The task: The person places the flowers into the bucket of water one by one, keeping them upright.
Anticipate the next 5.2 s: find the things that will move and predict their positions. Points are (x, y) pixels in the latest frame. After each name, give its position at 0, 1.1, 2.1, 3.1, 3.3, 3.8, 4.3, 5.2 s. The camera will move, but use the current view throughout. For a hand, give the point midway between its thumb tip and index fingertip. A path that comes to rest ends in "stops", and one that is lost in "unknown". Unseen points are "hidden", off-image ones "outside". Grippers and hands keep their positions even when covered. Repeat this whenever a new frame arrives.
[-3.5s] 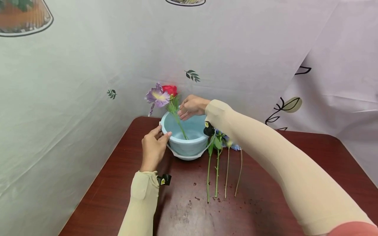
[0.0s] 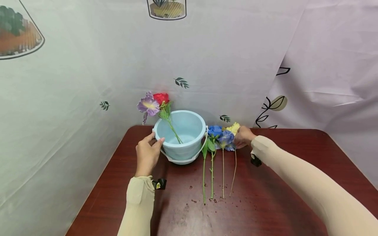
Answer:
yellow iris: (233, 128) (234, 127) (240, 122) (243, 114) (244, 111) (243, 107) (241, 100) (233, 88)
right hand: (233, 143) (236, 140) (241, 133) (244, 124) (244, 121) (243, 117) (241, 110) (233, 99)

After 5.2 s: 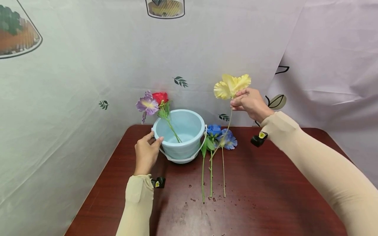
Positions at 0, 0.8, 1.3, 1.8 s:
yellow iris: (232, 87) (226, 78) (223, 68) (221, 65)
right hand: (232, 98) (226, 89) (224, 81) (222, 78)

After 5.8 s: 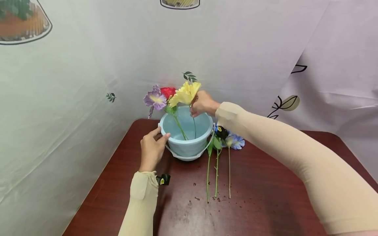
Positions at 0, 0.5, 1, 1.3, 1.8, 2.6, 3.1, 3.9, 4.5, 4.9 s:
yellow iris: (186, 94) (185, 93) (187, 94) (189, 94) (193, 95) stops
right hand: (187, 108) (185, 105) (190, 108) (194, 108) (199, 108) (205, 100) (216, 101) (231, 114) (233, 130) (235, 138)

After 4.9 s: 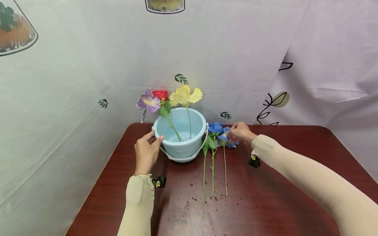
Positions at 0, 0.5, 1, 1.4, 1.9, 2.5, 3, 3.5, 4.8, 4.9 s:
blue iris: (226, 139) (225, 137) (226, 136) (226, 134) (226, 134) (227, 133) (229, 128) (232, 125) (239, 111) (239, 110)
right hand: (228, 136) (227, 146) (224, 148) (224, 147) (224, 147) (227, 144) (229, 139) (233, 135) (238, 122) (238, 121)

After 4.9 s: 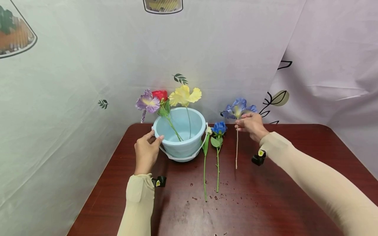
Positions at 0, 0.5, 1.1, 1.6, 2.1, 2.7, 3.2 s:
blue iris: (238, 109) (235, 104) (231, 97) (229, 93) (227, 87) (218, 71) (211, 55)
right hand: (237, 120) (234, 114) (230, 110) (228, 106) (225, 99) (215, 86) (207, 74)

